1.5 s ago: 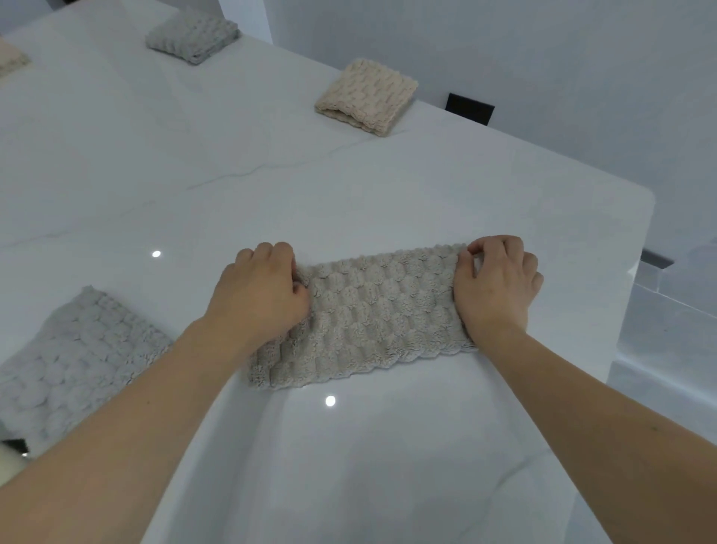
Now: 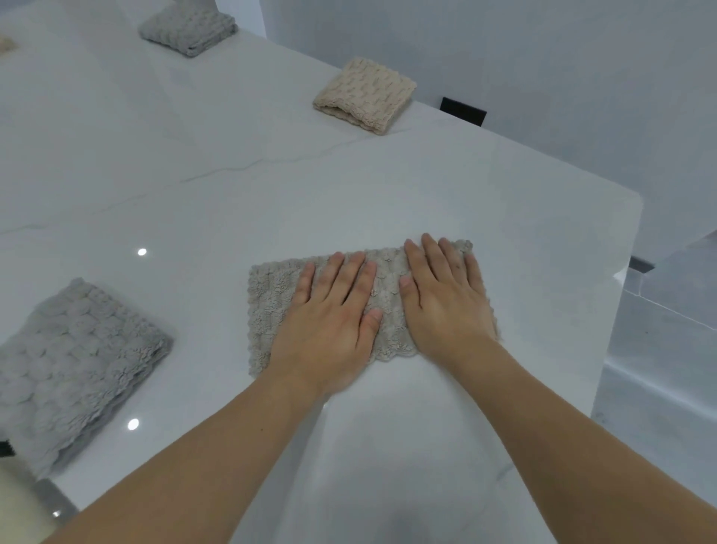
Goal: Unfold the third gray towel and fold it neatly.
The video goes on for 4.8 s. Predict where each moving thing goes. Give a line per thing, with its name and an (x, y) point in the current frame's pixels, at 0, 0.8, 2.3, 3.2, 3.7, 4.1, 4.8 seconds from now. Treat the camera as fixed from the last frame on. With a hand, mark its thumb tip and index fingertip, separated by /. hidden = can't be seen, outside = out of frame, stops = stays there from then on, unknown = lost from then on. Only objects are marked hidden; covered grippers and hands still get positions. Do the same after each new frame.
gray textured towel: (373, 306) (374, 310) (369, 309) (390, 351) (390, 335) (388, 324) (407, 287)
left hand: (374, 304)/(367, 259) (374, 305)/(362, 258) (301, 399)/(298, 371) (275, 429)/(307, 409) (308, 379)/(315, 395) (328, 292)/(317, 312) (381, 218)/(364, 232)
right hand: (410, 275)/(412, 239) (411, 282)/(413, 243) (433, 284)/(449, 257) (400, 386)/(388, 378) (346, 441)/(374, 406) (398, 332)/(422, 336) (440, 248)/(436, 242)

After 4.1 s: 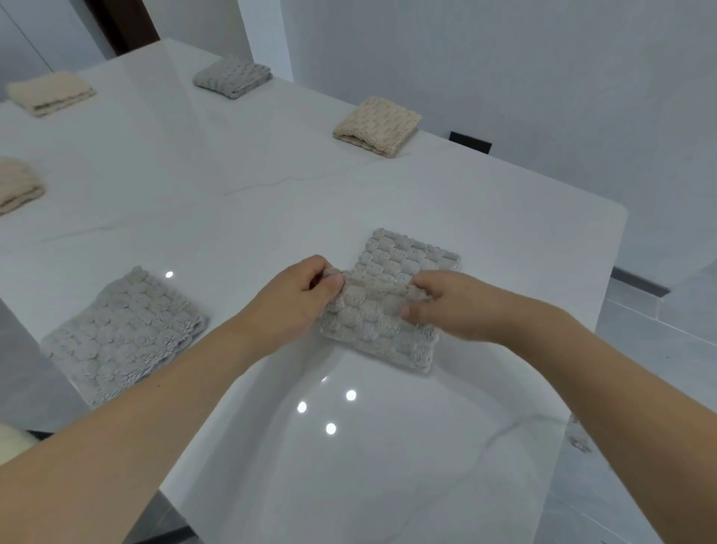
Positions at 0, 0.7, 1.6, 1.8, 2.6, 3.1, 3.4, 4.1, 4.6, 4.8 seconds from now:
gray textured towel: (390, 301) (410, 282) (406, 275) (406, 277) (403, 273) (402, 272) (402, 271) (402, 279) stops
left hand: (340, 274)/(331, 292) (388, 222)/(373, 235) (373, 270)/(368, 278) (360, 271)/(356, 276) (426, 312)/(408, 305) (420, 319)/(409, 300) (423, 325)/(408, 303) (419, 297)/(406, 292) (403, 259)/(382, 257) (369, 261)/(359, 274)
right hand: (398, 308)/(418, 310) (438, 247)/(436, 244) (444, 246)/(441, 248) (443, 247)/(440, 248) (437, 254)/(439, 255) (438, 252)/(439, 254) (437, 252)/(438, 253) (439, 251)/(438, 251) (445, 241)/(454, 259) (446, 239)/(454, 257)

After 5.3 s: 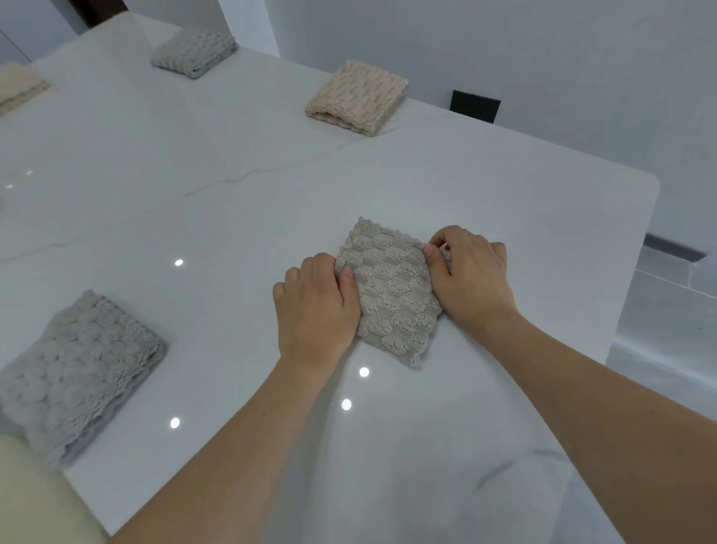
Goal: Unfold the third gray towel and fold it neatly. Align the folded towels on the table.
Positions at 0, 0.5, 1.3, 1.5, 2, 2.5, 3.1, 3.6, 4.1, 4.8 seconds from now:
gray textured towel: (390, 289) (508, 333) (520, 333) (544, 344) (581, 339) (549, 344) (558, 352) (564, 349) hidden hidden
left hand: (340, 270)/(332, 283) (451, 309)/(436, 319) (461, 303)/(441, 310) (479, 310)/(463, 317) (529, 345)/(452, 331) (520, 365)/(451, 350) (523, 303)/(506, 259) (539, 229)/(513, 185) outside unknown
right hand: (432, 243)/(435, 249) (542, 279)/(539, 284) (557, 278)/(549, 293) (580, 294)/(571, 307) (579, 275)/(532, 250) (565, 294)/(515, 263) (591, 321)/(604, 282) (665, 254)/(669, 209) outside outside

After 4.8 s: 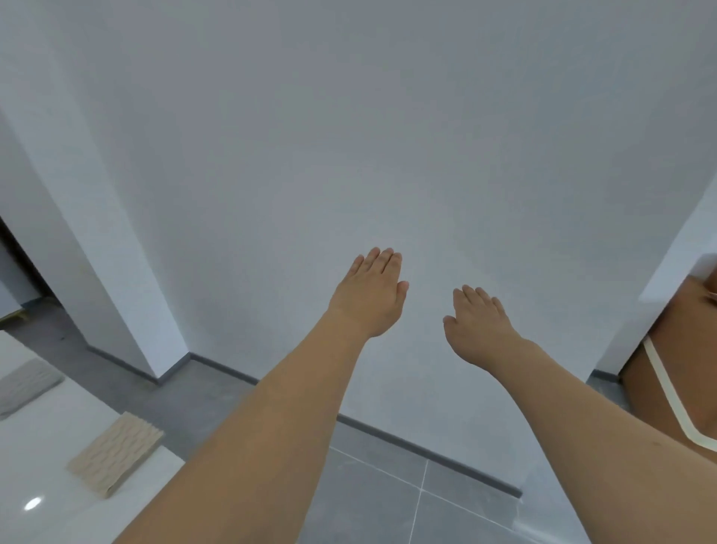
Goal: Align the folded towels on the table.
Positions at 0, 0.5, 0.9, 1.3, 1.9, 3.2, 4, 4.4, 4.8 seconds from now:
beige folded towel: (115, 453) (115, 453) (115, 453) (115, 453) (115, 453) (121, 457) (113, 465) (106, 470) (110, 458)
left hand: (402, 279)/(394, 250) (357, 239)/(350, 222) (301, 243)/(288, 233) (222, 302)/(206, 295) (167, 378)/(149, 380) (82, 458)/(60, 466) (114, 453)/(87, 484) (112, 465)/(80, 502) (69, 427)/(32, 447)
right hand: (451, 316)/(459, 287) (400, 261)/(401, 243) (339, 256)/(336, 243) (264, 294)/(257, 284) (209, 364)/(202, 356) (119, 427)/(107, 418) (102, 444)/(76, 462) (94, 445)/(65, 459) (86, 400)/(66, 402)

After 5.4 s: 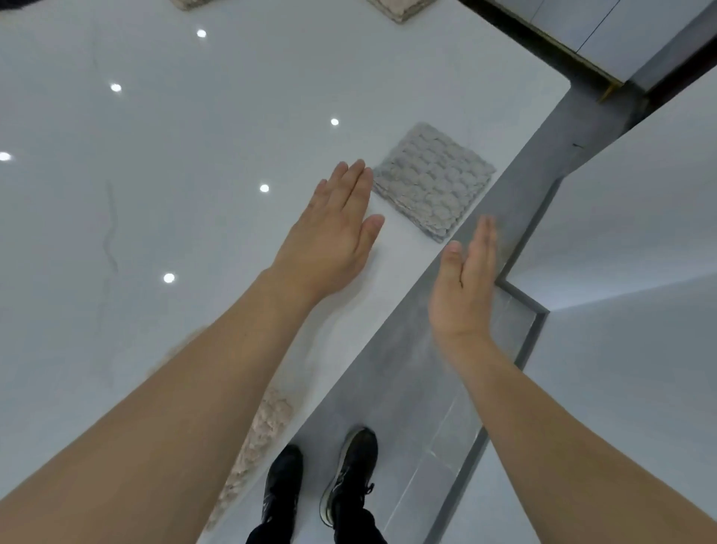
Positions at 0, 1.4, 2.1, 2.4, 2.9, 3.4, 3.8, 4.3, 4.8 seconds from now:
gray folded towel: (432, 181) (436, 171) (430, 178) (440, 124) stops
beige folded towel: (400, 8) (400, 8) (400, 8) (400, 8) (400, 8) (400, 8) (400, 8) (400, 8) (387, 1)
left hand: (377, 214)/(363, 174) (411, 142)/(381, 126) (409, 162)/(363, 148) (501, 108)/(480, 76) (630, 53)/(627, 25) (607, 18)/outside outside outside outside
right hand: (457, 243)/(486, 216) (451, 124)/(434, 103) (464, 141)/(453, 121) (540, 126)/(546, 101) (643, 101)/(657, 81) (624, 59)/(629, 41) (548, 26)/(541, 7) outside outside

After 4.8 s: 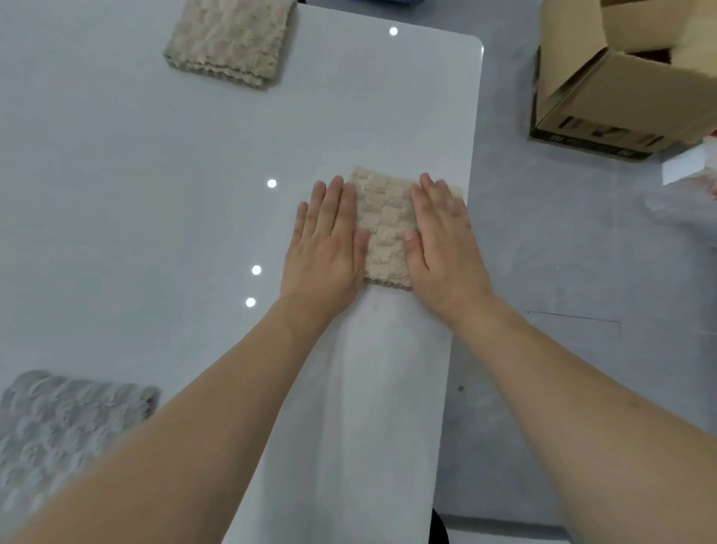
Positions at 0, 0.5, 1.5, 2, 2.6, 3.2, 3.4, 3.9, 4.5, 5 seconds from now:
beige folded towel: (398, 229) (389, 229) (390, 230) (389, 238) (389, 233) (392, 231) (385, 239) (388, 240) (396, 241) (396, 241)
left hand: (360, 225)/(343, 184) (355, 225)/(343, 188) (346, 253)/(312, 237) (372, 240)/(328, 248) (366, 278)/(322, 289) (417, 235)/(394, 284) (403, 235)/(391, 287) (398, 233)/(394, 290) (296, 113)/(265, 157) (204, 30)/(165, 45)
right hand: (413, 226)/(418, 183) (406, 220)/(406, 178) (411, 219)/(395, 182) (389, 213)/(341, 197) (376, 184)/(329, 182) (360, 225)/(322, 257) (364, 222)/(329, 257) (360, 225)/(325, 256) outside outside

